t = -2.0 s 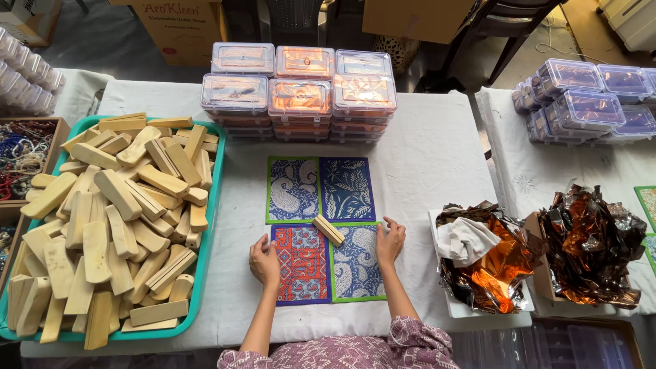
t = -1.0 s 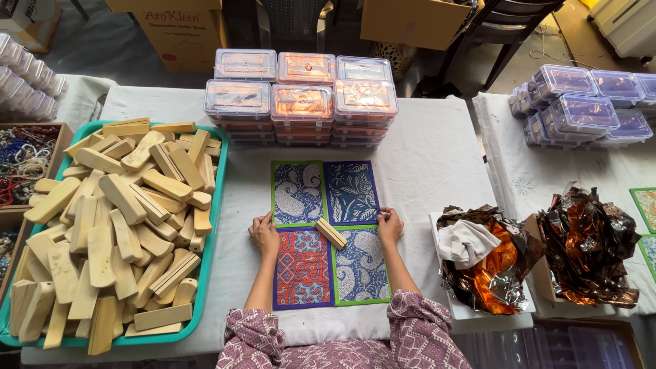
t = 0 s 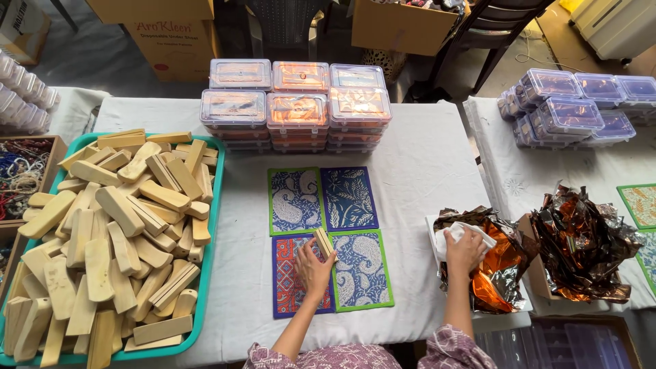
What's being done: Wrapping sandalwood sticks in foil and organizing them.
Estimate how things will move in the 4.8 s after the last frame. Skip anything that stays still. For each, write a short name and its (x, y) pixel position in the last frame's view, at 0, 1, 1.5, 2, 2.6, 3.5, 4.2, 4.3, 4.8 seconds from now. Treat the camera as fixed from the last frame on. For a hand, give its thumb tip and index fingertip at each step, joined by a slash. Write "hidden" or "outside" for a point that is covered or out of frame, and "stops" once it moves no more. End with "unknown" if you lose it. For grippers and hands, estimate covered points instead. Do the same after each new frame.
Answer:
grooved sandalwood stick: (324, 244) (332, 254) (329, 242) (339, 237) (315, 230) (337, 229) (320, 235) (317, 236) (324, 245)
white wiping cloth: (463, 238) (334, 234) (340, 248) (338, 220) (332, 239) (334, 221) (322, 235) (324, 239) (354, 222)
left hand: (335, 250)/(314, 239) (348, 267)/(336, 245) (336, 261)/(311, 220) (337, 248)/(333, 237) (323, 240)/(303, 218) (340, 260)/(317, 229) (325, 251)/(292, 221) (326, 257)/(297, 221) (324, 257)/(317, 249)
right hand: (451, 229)/(473, 223) (340, 229)/(337, 221) (341, 235)/(332, 240) (352, 213)/(350, 205) (333, 230)/(327, 231) (348, 215)/(338, 213) (328, 231)/(325, 223) (330, 233)/(323, 232) (372, 217)/(367, 217)

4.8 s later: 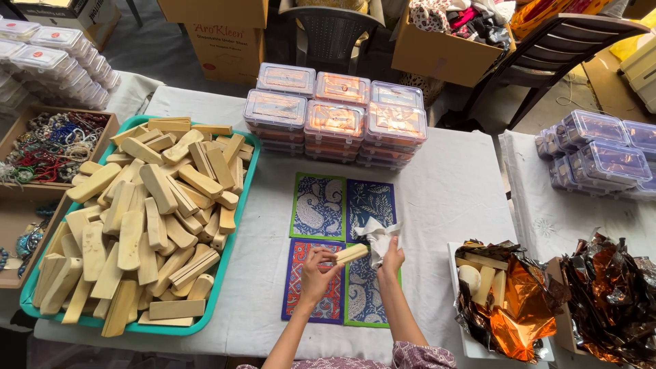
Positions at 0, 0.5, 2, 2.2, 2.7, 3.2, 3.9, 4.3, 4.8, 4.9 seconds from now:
grooved sandalwood stick: (351, 253) (337, 250) stops
pale sandalwood stick: hidden hidden (339, 243) (368, 270) (341, 245) (348, 251) (337, 247) (362, 262) (374, 255) (378, 256)
white wiping cloth: (377, 238) (394, 245) (353, 244) (373, 235) (351, 254) (366, 240) (349, 256) (366, 237) (368, 237) (378, 236)
left hand: (345, 267)/(340, 258) (255, 190)/(249, 189) (343, 245)/(332, 235) (365, 274)/(365, 259) (347, 263)/(331, 229) (348, 260)/(341, 249) (337, 255)/(321, 229) (359, 273)/(357, 258) (364, 273)/(361, 262) (362, 269)/(360, 263)
right hand: (396, 236)/(390, 235) (414, 247)/(398, 235) (365, 244)/(364, 233) (385, 237)/(382, 231) (354, 249)/(347, 248) (377, 237)/(371, 232) (352, 253)/(348, 252) (375, 238)/(371, 234) (389, 240)/(381, 236) (396, 241)/(388, 237)

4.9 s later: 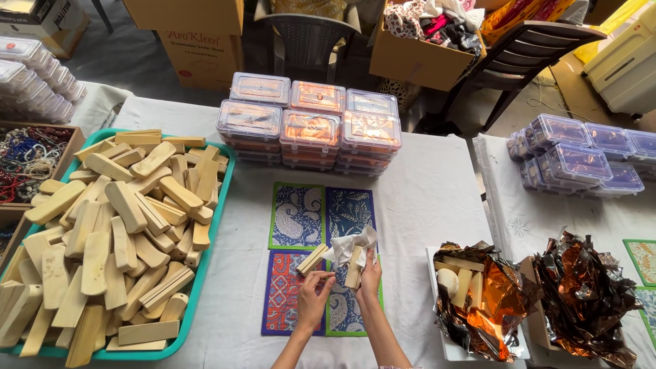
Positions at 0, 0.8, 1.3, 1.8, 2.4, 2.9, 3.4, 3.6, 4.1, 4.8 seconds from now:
grooved sandalwood stick: (313, 259) (313, 259) (313, 259) (313, 259) (313, 259) (313, 259) (343, 257) (351, 250) (342, 255) (341, 253)
pale sandalwood stick: (355, 266) (348, 264) (313, 259) (293, 275) (297, 288) (293, 285) (290, 273) (314, 257) (333, 254) (333, 252)
white wiping cloth: (352, 247) (346, 259) (320, 275) (374, 250) (459, 257) (460, 274) stops
left hand: (337, 282)/(335, 275) (352, 288)/(345, 271) (308, 267)/(297, 248) (286, 265)/(296, 262) (287, 276)/(298, 273) (283, 275)/(287, 267) (285, 266)/(284, 259) (315, 257)/(308, 246) (334, 254)/(328, 240) (333, 266)/(330, 252)
right hand: (371, 250)/(363, 247) (359, 255)/(354, 251) (326, 268)/(321, 266) (379, 260)/(383, 247) (441, 262)/(457, 262) (342, 270)/(342, 247) (339, 260)/(346, 256) (352, 249)/(349, 244) (343, 254)/(337, 249) (336, 256)/(335, 247)

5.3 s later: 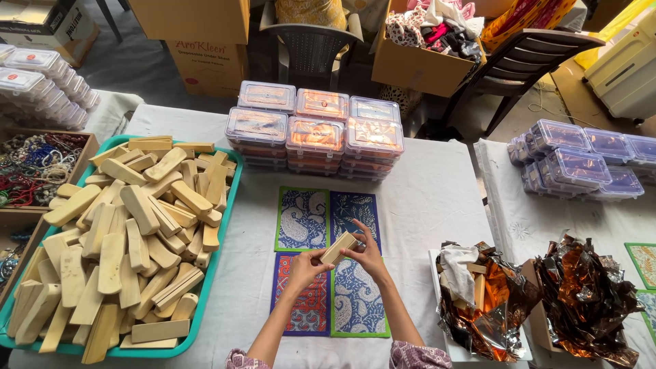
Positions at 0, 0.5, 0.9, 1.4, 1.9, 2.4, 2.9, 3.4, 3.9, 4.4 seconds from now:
grooved sandalwood stick: (341, 251) (335, 263) (333, 261) (333, 263) (331, 261) (331, 261) (331, 261) (331, 261) (331, 261) hidden
orange and silver foil sheet: (496, 303) (496, 303) (496, 303) (496, 303) (496, 303) (503, 293) (504, 299) (552, 257) (351, 258) (319, 260)
left hand: (333, 267)/(328, 249) (322, 269)/(325, 252) (319, 267)/(322, 251) (320, 269)/(321, 243) (300, 266)/(293, 253) (300, 274)/(296, 263) (298, 274)/(296, 265) (304, 272)/(303, 263) (331, 274)/(328, 270) (304, 267)/(303, 263)
right hand: (341, 250)/(354, 219) (344, 269)/(344, 252) (342, 269)/(341, 250) (342, 269)/(342, 251) (509, 279)/(520, 278) (504, 298)/(533, 300) (517, 295)/(520, 295) (525, 274)/(529, 276) (327, 297)/(328, 278) (353, 262)/(368, 247)

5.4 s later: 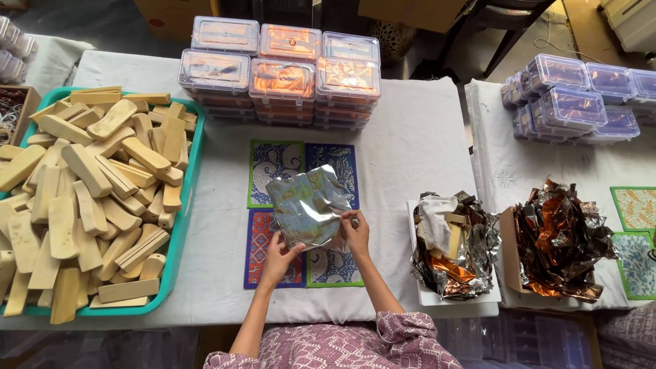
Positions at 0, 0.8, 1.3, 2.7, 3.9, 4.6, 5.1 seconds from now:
grooved sandalwood stick: hidden (308, 221) (346, 228) (312, 236) (302, 232) stops
pale sandalwood stick: hidden (310, 216) (351, 225) (313, 231) (302, 226) stops
orange and silver foil sheet: (311, 207) (266, 195) (292, 191) (291, 208) (297, 203) stops
left hand: (304, 247)/(294, 232) (259, 235)/(259, 218) (278, 224)/(293, 203) (290, 237)/(280, 217) (291, 242)/(292, 220) stops
right hand: (343, 217)/(347, 214) (314, 233)/(315, 215) (345, 236)/(354, 228) (317, 245)/(320, 229) (325, 232)/(331, 230) (308, 242)/(307, 219) (306, 242)/(307, 222)

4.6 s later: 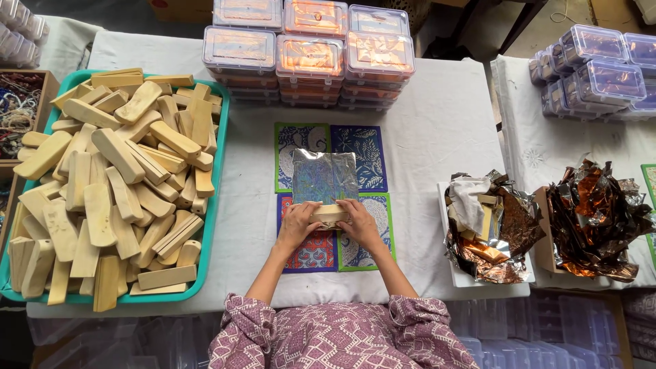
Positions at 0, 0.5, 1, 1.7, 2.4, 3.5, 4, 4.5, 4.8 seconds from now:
left hand: (319, 225)/(320, 202) (321, 225)/(316, 204) (321, 227)/(321, 220) (323, 214)/(319, 194) (323, 201)/(322, 196) (318, 211)/(321, 187) (320, 210)/(317, 192) stops
right hand: (338, 225)/(337, 201) (336, 225)/(336, 204) (339, 223)/(335, 201) (337, 213)/(335, 199) (336, 197)/(339, 193) (335, 209)/(331, 186) (335, 208)/(336, 187) (335, 205)/(337, 187) (337, 200)/(338, 187)

